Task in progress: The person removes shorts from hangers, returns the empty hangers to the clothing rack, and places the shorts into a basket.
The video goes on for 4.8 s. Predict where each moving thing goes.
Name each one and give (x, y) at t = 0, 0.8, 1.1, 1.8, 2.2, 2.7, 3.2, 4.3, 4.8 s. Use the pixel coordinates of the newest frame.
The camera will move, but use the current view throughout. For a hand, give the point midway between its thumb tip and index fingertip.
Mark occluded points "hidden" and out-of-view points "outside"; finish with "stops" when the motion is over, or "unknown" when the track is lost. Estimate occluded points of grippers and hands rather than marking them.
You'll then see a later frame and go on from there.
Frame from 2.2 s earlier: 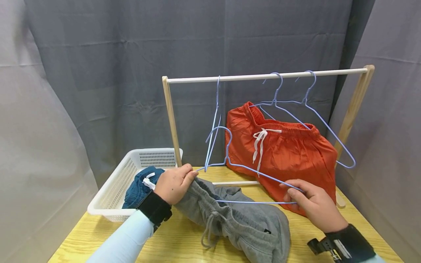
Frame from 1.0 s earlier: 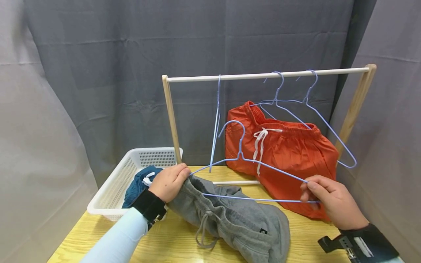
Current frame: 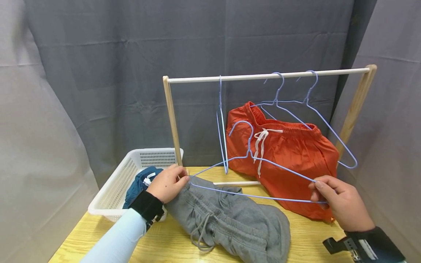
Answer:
light blue wire hanger: (251, 163) (265, 139) (267, 120) (260, 105) (252, 113) (248, 114) stops
left hand: (195, 178) (194, 179) (194, 177) (191, 171) (190, 172) (189, 174) (184, 176) (138, 189) (138, 191)
right hand: (316, 184) (323, 167) (322, 155) (306, 134) (296, 141) (284, 154) (283, 168) (276, 184) (265, 190)

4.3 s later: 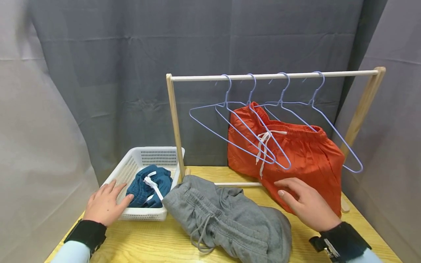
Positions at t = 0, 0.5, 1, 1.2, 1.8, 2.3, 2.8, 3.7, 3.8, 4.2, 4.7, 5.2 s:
gray drawstring shorts: (230, 221) (230, 221) (230, 221) (230, 221) (230, 221) (210, 225) (210, 225) stops
right hand: (279, 186) (267, 192) (244, 189) (234, 191) (217, 196) (209, 203) (214, 204) (216, 206) (216, 207) (217, 213) stops

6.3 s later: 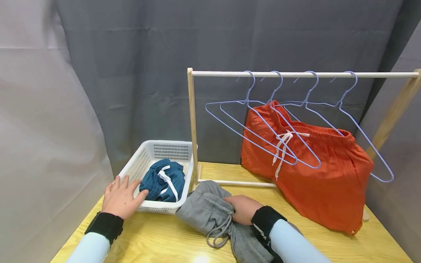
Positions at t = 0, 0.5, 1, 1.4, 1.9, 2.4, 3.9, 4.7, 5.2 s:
gray drawstring shorts: (230, 225) (230, 220) (230, 217) (226, 211) (219, 203) (208, 193) (155, 141) (150, 142) (153, 155)
right hand: (229, 208) (235, 203) (234, 195) (229, 189) (220, 178) (207, 165) (167, 113) (166, 120) (170, 135)

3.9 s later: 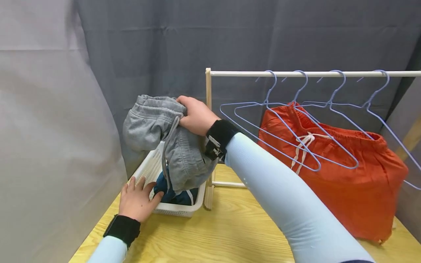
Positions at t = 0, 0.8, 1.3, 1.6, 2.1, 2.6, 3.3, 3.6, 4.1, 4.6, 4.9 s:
gray drawstring shorts: (172, 142) (171, 143) (170, 155) (176, 167) (175, 171) (176, 176) (176, 176) (175, 177) (189, 173) stops
right hand: (184, 114) (181, 121) (184, 137) (192, 147) (185, 157) (185, 175) (185, 176) (186, 173) (192, 178) (207, 180) (224, 186)

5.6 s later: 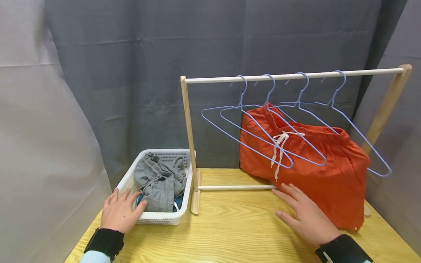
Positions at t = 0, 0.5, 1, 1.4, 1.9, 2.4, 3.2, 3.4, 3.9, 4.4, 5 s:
left hand: (151, 194) (151, 193) (166, 191) (187, 181) (201, 164) (198, 130) (200, 129) (200, 129) (200, 131) (200, 133) (200, 134)
right hand: (276, 199) (294, 207) (296, 208) stops

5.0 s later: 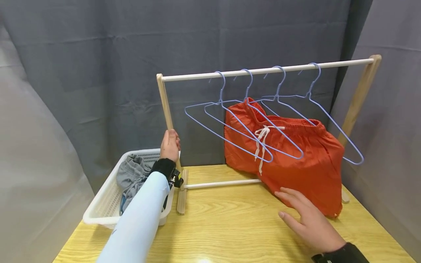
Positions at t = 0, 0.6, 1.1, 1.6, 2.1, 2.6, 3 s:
red drawstring shorts: (286, 154) (286, 154) (286, 154) (283, 154) (281, 155) (279, 157) (275, 159)
right hand: (280, 200) (302, 177) (317, 142) (313, 137) (309, 134) (305, 131) (298, 135)

